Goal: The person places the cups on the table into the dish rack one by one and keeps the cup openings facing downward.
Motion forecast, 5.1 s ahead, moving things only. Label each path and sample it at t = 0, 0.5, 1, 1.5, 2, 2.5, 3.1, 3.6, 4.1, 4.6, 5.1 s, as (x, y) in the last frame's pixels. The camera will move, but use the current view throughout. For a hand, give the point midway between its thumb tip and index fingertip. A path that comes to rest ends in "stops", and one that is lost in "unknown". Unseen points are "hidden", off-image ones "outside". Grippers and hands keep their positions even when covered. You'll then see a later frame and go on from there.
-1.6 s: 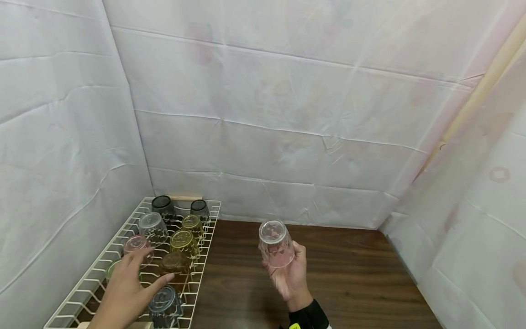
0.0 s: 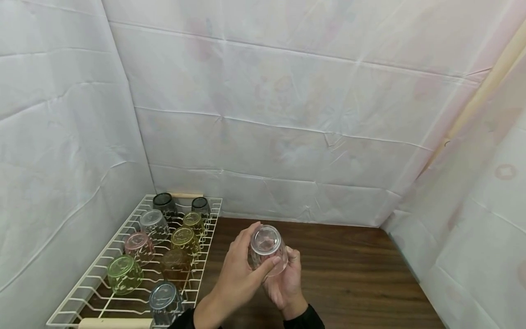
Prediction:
clear glass cup: (269, 249) (270, 252) (264, 253) (200, 253) (108, 288) (92, 302) (94, 295) (97, 289) (98, 286) (98, 285) (101, 290)
left hand: (270, 241) (270, 243) (262, 244) (192, 244) (92, 272) (76, 290) (78, 281) (83, 276) (85, 273) (86, 274) (90, 278)
right hand: (272, 245) (272, 246) (269, 244) (279, 237) (294, 234) (300, 234) (303, 236) stops

